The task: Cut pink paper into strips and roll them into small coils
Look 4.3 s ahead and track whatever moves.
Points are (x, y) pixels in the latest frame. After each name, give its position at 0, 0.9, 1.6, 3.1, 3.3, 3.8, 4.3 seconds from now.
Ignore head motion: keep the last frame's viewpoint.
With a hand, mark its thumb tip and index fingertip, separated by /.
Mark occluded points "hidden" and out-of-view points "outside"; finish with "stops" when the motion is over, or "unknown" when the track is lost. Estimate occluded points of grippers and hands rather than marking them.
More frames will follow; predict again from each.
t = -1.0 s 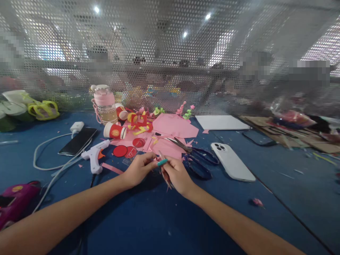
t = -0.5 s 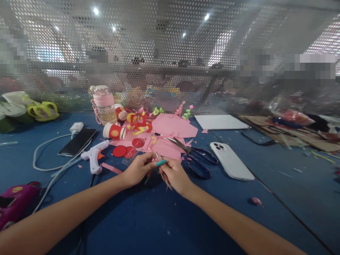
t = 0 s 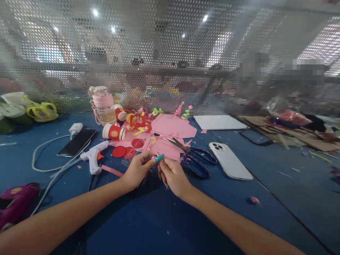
long pink paper strip: (115, 171) (115, 174) (115, 172) (115, 173) (116, 169) (119, 165) (118, 163)
left hand: (162, 157)/(155, 162) (161, 158)/(157, 168) (164, 158)/(157, 167) (155, 152)/(154, 163) stops

